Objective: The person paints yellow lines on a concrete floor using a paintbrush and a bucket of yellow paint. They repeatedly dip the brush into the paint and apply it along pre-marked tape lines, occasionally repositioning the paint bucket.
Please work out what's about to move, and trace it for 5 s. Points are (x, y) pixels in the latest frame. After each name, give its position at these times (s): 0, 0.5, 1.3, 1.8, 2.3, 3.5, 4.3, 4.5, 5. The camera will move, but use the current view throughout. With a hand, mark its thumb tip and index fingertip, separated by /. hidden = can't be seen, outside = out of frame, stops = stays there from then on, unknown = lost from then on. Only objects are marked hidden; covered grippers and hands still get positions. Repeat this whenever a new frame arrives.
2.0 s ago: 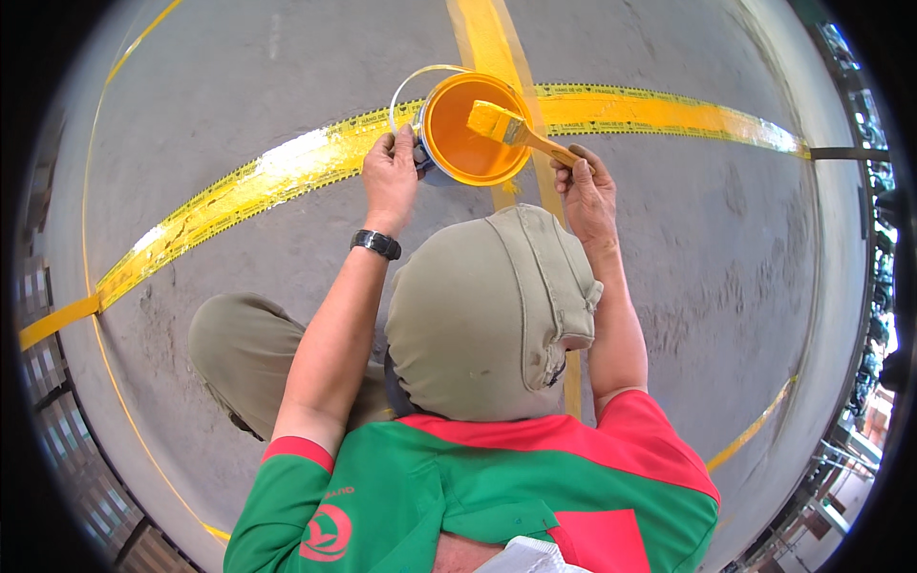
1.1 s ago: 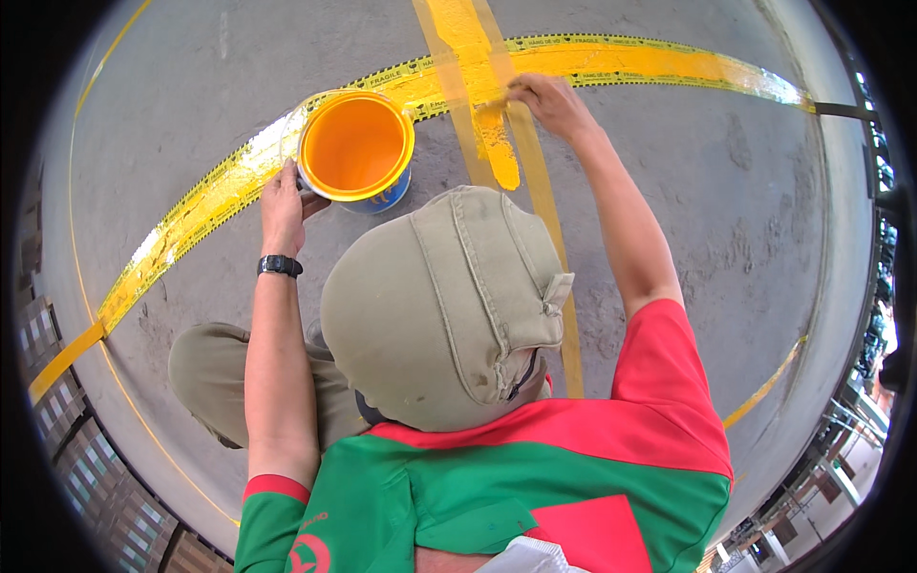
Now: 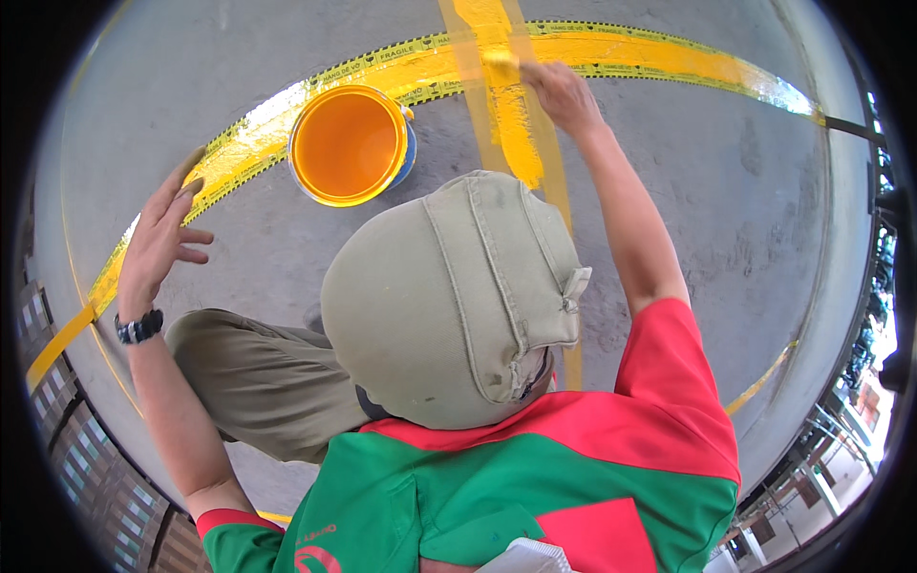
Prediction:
wooden-handled paintbrush: (512, 63) (513, 60) (531, 78) (552, 102) (543, 119) (556, 212) (540, 107) (546, 94) (530, 100)
left hand: (191, 189)/(197, 161) (180, 185)/(184, 161) (174, 192)/(174, 167) (180, 185)/(180, 160) (174, 191)/(174, 165) (172, 197)/(172, 169) (178, 194)/(179, 164) stops
right hand: (531, 80)/(523, 73) (530, 61)/(528, 55) (546, 82)/(544, 77) (563, 118)/(566, 116) (555, 120)/(559, 120) (576, 216)/(569, 211) (562, 110)/(564, 107) (556, 104)/(558, 102) (537, 108)/(533, 96)

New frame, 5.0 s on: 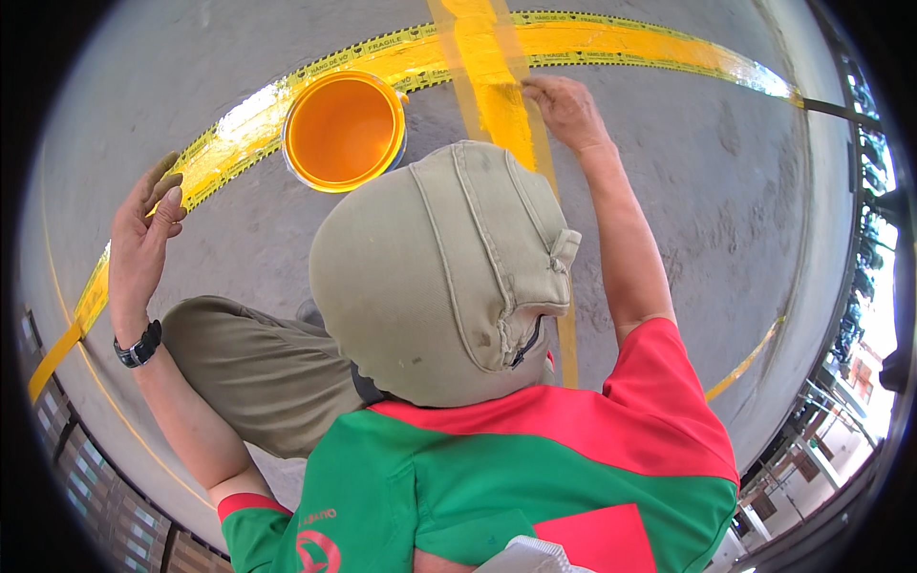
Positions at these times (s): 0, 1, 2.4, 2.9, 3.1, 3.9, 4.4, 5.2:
wooden-handled paintbrush: (517, 86) (512, 106) (541, 143) (540, 218) (547, 228) (546, 215) (550, 267) (555, 199)
right hand: (525, 94)/(521, 83) (523, 112)/(521, 105) (562, 153)/(549, 139) (560, 244)/(548, 232) (560, 234)/(556, 232) (561, 211)/(558, 204) (561, 274)/(561, 273) (568, 202)/(569, 201)

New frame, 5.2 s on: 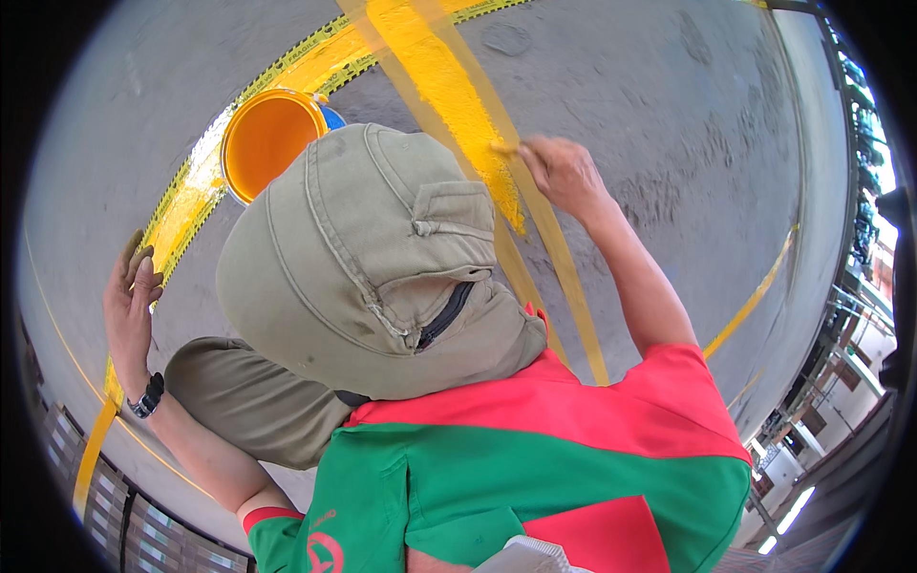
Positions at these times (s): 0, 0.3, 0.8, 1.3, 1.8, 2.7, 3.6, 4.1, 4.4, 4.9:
wooden-handled paintbrush: (510, 150) (487, 107) (455, 88) (536, 220) (512, 181) hidden (585, 275) (576, 232) (515, 197) (550, 232)
left hand: (143, 257)/(137, 233) (142, 265)/(137, 240) (143, 261)/(137, 237) (145, 256)/(141, 232) (143, 262)/(138, 237) (110, 221)/(112, 189) (192, 144)/(185, 134) (201, 267)/(193, 264) (242, 266)/(232, 261) (372, 241)/(363, 240)
right hand: (524, 150)/(526, 148) (503, 118)/(506, 117) (470, 86)/(473, 88) (549, 200)/(547, 202) (538, 211)/(524, 202) (560, 212)/(557, 200) (609, 314)/(598, 308) (616, 217)/(608, 228) (535, 173)/(541, 172) (527, 187)/(534, 162)

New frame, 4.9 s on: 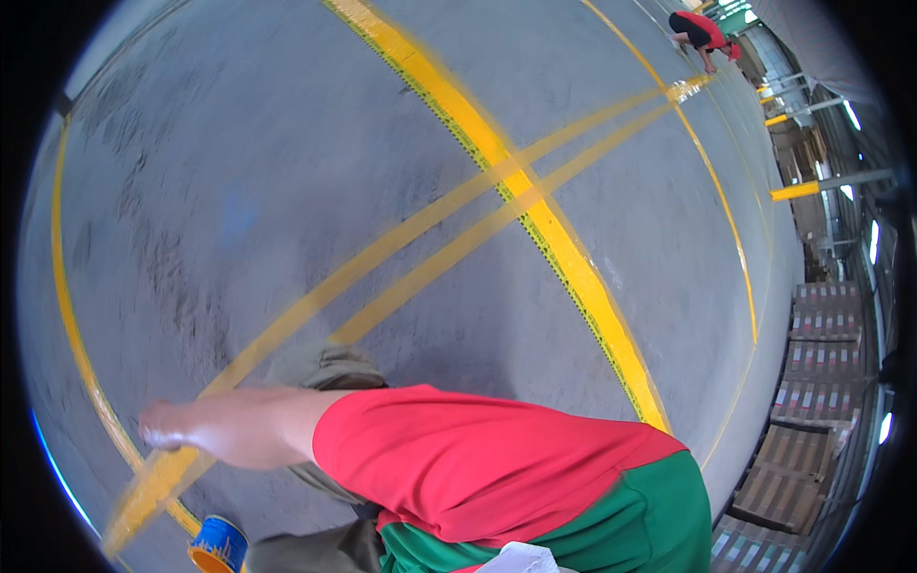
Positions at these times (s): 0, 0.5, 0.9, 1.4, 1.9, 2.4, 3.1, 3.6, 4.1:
blue bucket of yellow paint: (216, 547) (216, 547) (216, 547) (214, 547) (214, 547) (213, 539) (230, 491) (217, 500) (219, 502)
wooden-handled paintbrush: (187, 421) (189, 400) (180, 338) (189, 338) (177, 373) (139, 429) (240, 481) (201, 483) (199, 434)
left hand: (267, 500)/(276, 498) (292, 501)/(300, 491) (273, 557)/(271, 546) (234, 568)/(237, 556) (233, 567)/(233, 555) (239, 559)/(237, 545) (254, 509)/(255, 496) (235, 515)/(239, 502) (254, 527)/(256, 523)
right hand: (172, 443)/(161, 437) (186, 415)/(186, 405) (155, 309)/(167, 302) (164, 306)/(175, 302) (147, 345)/(158, 337) (109, 414)/(117, 399) (243, 482)/(242, 477) (174, 459)/(178, 454) (184, 403)/(203, 406)

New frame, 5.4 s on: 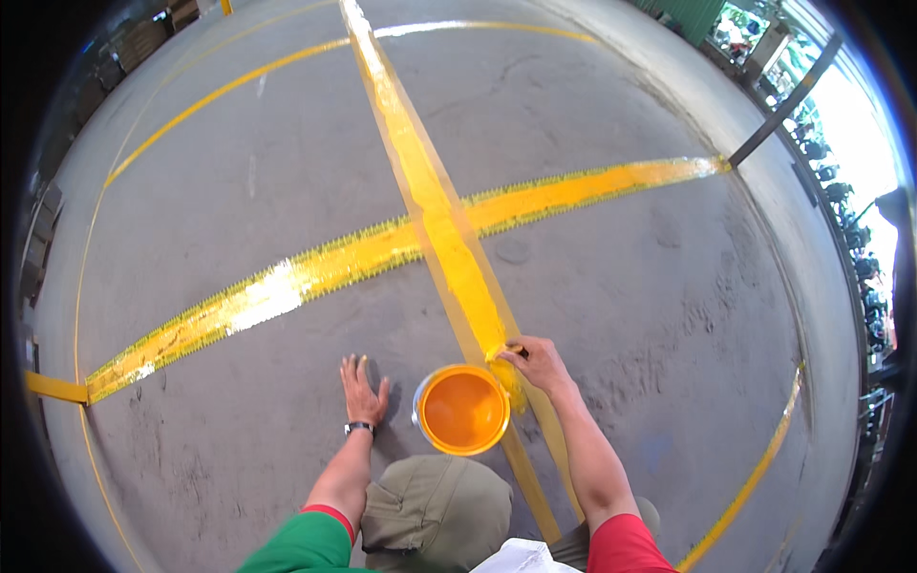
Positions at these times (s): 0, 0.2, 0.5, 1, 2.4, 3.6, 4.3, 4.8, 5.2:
wooden-handled paintbrush: (506, 352) (505, 317) (531, 386) (488, 302) (521, 353) (530, 392) (522, 379) (520, 370) (550, 448)
right hand: (503, 352)/(510, 344) (506, 320)/(511, 314) (538, 385)/(547, 383) (498, 305)/(504, 306) (518, 342)/(529, 342) (533, 393)/(543, 391) (520, 371)/(530, 367) (532, 377)/(541, 376) (553, 439)/(562, 438)

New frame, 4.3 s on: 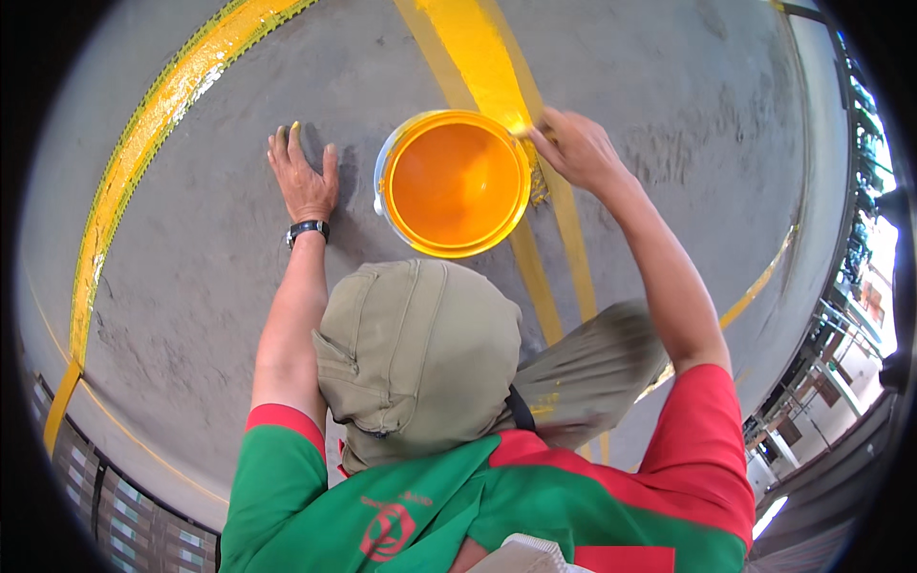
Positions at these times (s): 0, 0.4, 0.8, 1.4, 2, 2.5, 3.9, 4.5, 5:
blue bucket of yellow paint: (453, 183) (453, 183) (453, 183) (453, 183) (453, 183) (453, 183) (461, 190) (468, 198) (467, 202)
wooden-handled paintbrush: (526, 132) (526, 119) (559, 229) (563, 267) (552, 218) (543, 191) (443, 157) (517, 186) (498, 195)
right hand: (524, 120)/(538, 116) (543, 131)/(555, 131) (564, 219)/(574, 217) (567, 257)/(576, 255) (557, 220)/(565, 219) (550, 197)/(554, 193) (452, 161)/(449, 153) (580, 192)/(560, 188) (565, 210)/(549, 203)

